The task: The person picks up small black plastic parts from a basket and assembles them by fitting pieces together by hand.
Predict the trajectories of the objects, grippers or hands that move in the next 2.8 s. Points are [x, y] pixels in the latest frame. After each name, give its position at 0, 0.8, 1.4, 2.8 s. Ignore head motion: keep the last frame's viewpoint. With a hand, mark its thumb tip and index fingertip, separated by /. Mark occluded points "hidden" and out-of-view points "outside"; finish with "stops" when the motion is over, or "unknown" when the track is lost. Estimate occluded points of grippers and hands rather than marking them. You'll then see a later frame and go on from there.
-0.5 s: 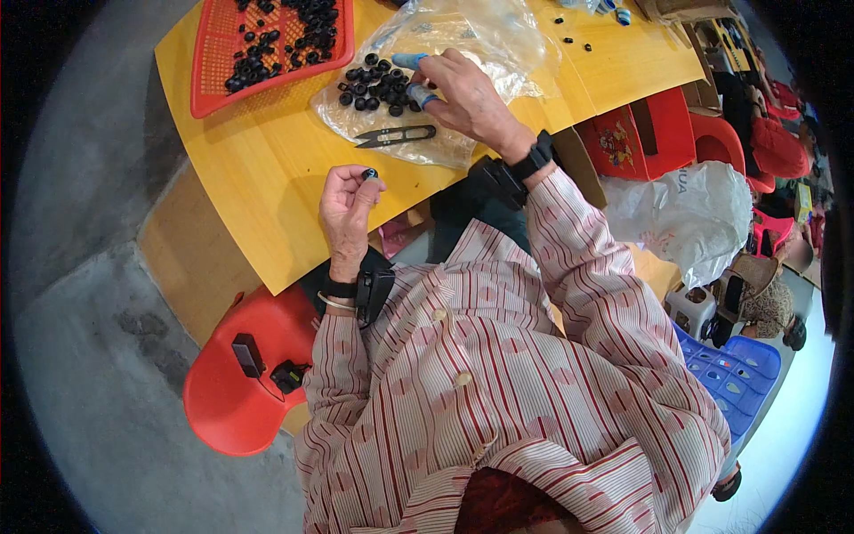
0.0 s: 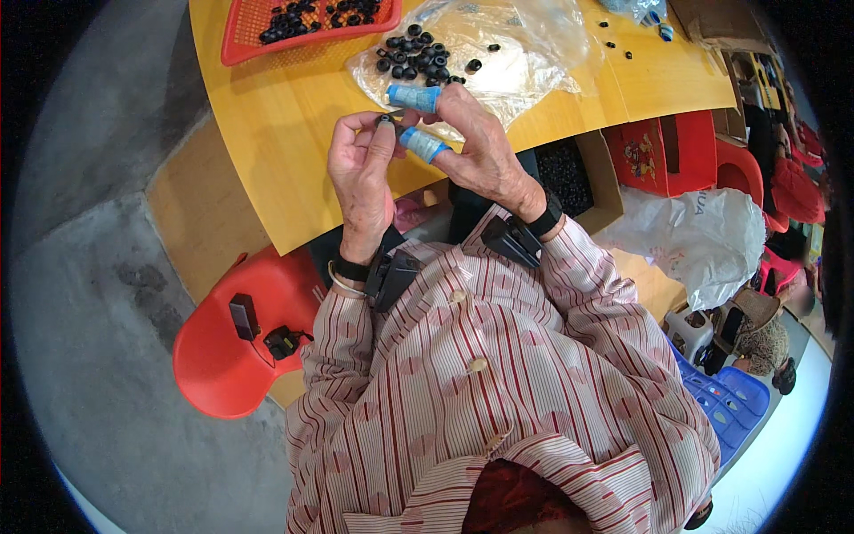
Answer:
small black plastic part with shiny ring: [384, 121] [379, 125] [379, 128] [401, 142]
left hand: [385, 127]/[378, 117] [375, 134]/[372, 120] [383, 136]/[373, 121] [403, 155]/[391, 133]
right hand: [418, 143]/[403, 101] [415, 148]/[404, 101] [416, 158]/[403, 107] [423, 167]/[418, 125]

